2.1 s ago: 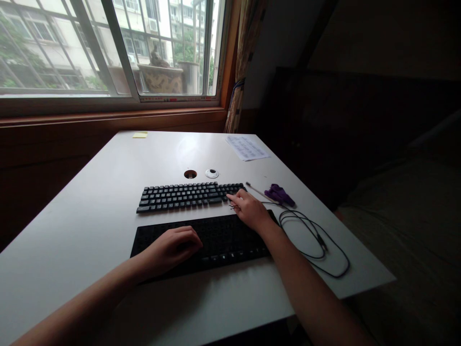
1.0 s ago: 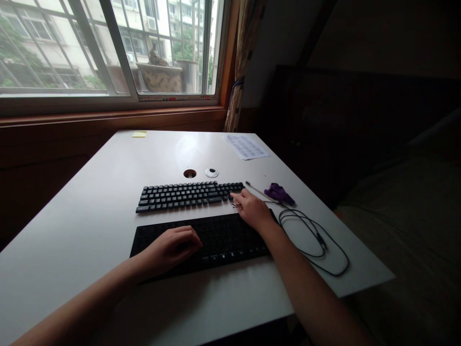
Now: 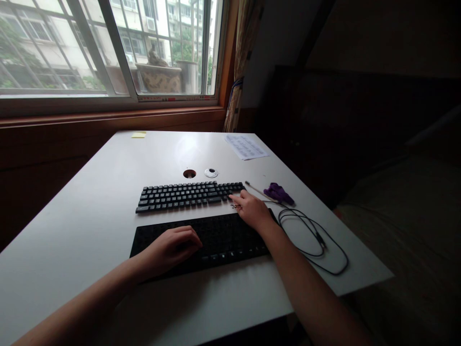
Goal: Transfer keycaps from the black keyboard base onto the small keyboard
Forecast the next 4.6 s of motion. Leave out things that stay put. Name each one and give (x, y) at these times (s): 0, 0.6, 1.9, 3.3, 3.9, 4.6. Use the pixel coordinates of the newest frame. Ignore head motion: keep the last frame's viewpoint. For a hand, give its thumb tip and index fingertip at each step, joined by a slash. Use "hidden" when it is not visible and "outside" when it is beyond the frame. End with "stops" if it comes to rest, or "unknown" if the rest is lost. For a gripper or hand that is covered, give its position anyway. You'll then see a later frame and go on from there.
wire keycap puller: (235, 206) (239, 202) (284, 229) (209, 232) (211, 240) (215, 235)
black keycap: hidden hidden (271, 236) (197, 232) stops
left hand: (195, 248)/(200, 250) (196, 248)/(200, 250) (195, 246)/(199, 248) (192, 239)/(194, 233) (194, 234)/(194, 228) (189, 239)/(192, 232)
right hand: (236, 203)/(230, 196) (239, 200)/(233, 191) (285, 216)/(281, 228) (208, 228)/(202, 231) (204, 238)/(198, 236) (209, 231)/(202, 231)

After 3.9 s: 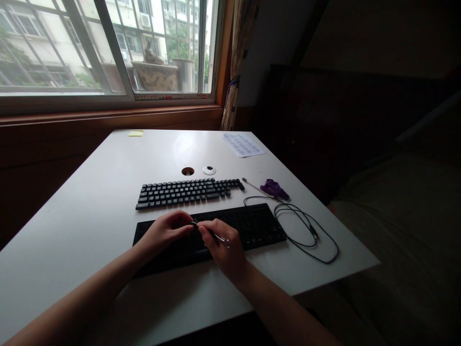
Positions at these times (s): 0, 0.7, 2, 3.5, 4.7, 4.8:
wire keycap puller: (210, 233) (213, 228) (216, 231) (243, 203) stops
black keycap: (194, 224) (195, 224) (201, 225) (235, 196) stops
left hand: (193, 228)/(193, 223) (189, 232)/(191, 226) (193, 234)/(194, 234) (194, 238)/(196, 241) stops
right hand: (204, 232)/(197, 229) (208, 224)/(201, 225) (209, 228)/(204, 221) (243, 202)/(235, 196) stops

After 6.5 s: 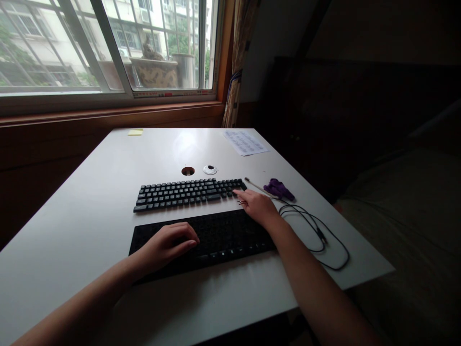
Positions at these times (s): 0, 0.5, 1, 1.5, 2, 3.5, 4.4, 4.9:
wire keycap puller: (241, 203) (241, 203) (264, 191) (295, 218) hidden (210, 229) (210, 231) (219, 236)
left hand: (194, 244)/(196, 246) (194, 244)/(197, 246) (194, 243)/(196, 246) (194, 244)/(196, 245) (195, 243)/(197, 245) (194, 236)/(194, 227) (188, 235)/(187, 225) (184, 230)/(184, 226)
right hand: (242, 199)/(234, 190) (243, 200)/(236, 192) (258, 185)/(252, 179) (288, 210)/(285, 219) unknown

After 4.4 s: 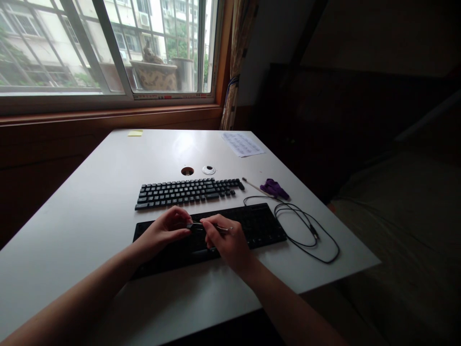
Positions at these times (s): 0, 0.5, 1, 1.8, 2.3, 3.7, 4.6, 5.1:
wire keycap puller: (210, 227) (218, 231) (211, 238) (244, 201) (250, 198) (250, 200) (248, 201) (243, 201)
black keycap: (189, 225) (187, 221) (192, 231) (232, 197) (240, 195) (239, 193) (238, 192) hidden
left hand: (188, 231)/(188, 222) (185, 226)/(184, 222) (187, 236)/(186, 228) (192, 234)/(193, 235) (193, 236)/(194, 238) stops
right hand: (207, 225)/(202, 228) (212, 226)/(207, 229) (198, 240)/(193, 231) (237, 201)/(232, 195) (244, 197)/(241, 194) (249, 197)/(240, 191) (248, 197)/(238, 189) (239, 198)/(234, 191)

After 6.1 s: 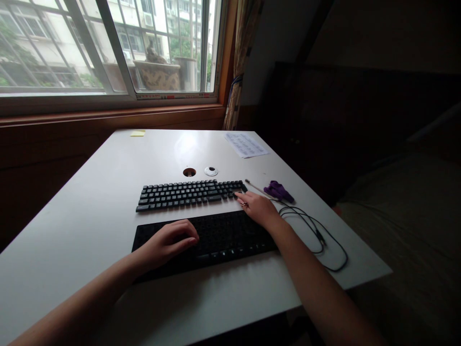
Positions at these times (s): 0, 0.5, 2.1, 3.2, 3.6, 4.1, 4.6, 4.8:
wire keycap puller: (244, 204) (249, 202) (309, 236) (293, 224) (300, 230) (302, 226) (301, 230) (310, 238)
right hand: (240, 201)/(236, 193) (247, 200)/(241, 192) (306, 224)/(305, 229) (285, 214)/(292, 228) (292, 218)/(297, 232) (294, 215)/(294, 227) (294, 220)/(295, 232) (307, 225)/(302, 237)

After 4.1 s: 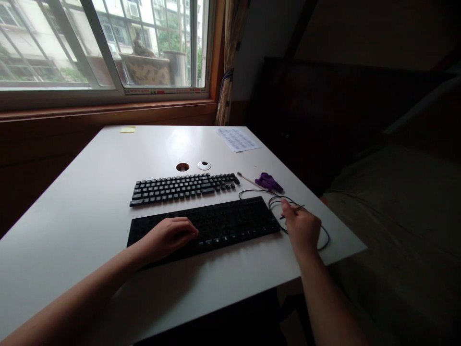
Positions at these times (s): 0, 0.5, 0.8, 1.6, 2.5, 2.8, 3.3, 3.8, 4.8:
wire keycap puller: (290, 212) (289, 215) (296, 222) (278, 209) (292, 223) (290, 211) (285, 201) (210, 210) (214, 210)
black keycap: hidden hidden hidden hidden (278, 228) (278, 226) (272, 211) (189, 216) (185, 216)
left hand: (192, 237)/(197, 238) (194, 236)/(198, 238) (194, 236)/(198, 238) (193, 237)/(197, 238) (194, 235)/(198, 238) (194, 237)/(198, 239) (194, 235)/(199, 238) (188, 228)/(192, 215) (184, 221)/(188, 215)
right hand: (282, 202)/(283, 214) (282, 206)/(284, 219) (293, 211)/(290, 222) (267, 205)/(277, 215) (294, 215)/(286, 223) (283, 204)/(285, 218) (278, 194)/(278, 208) (213, 205)/(207, 209) (222, 202)/(217, 201)

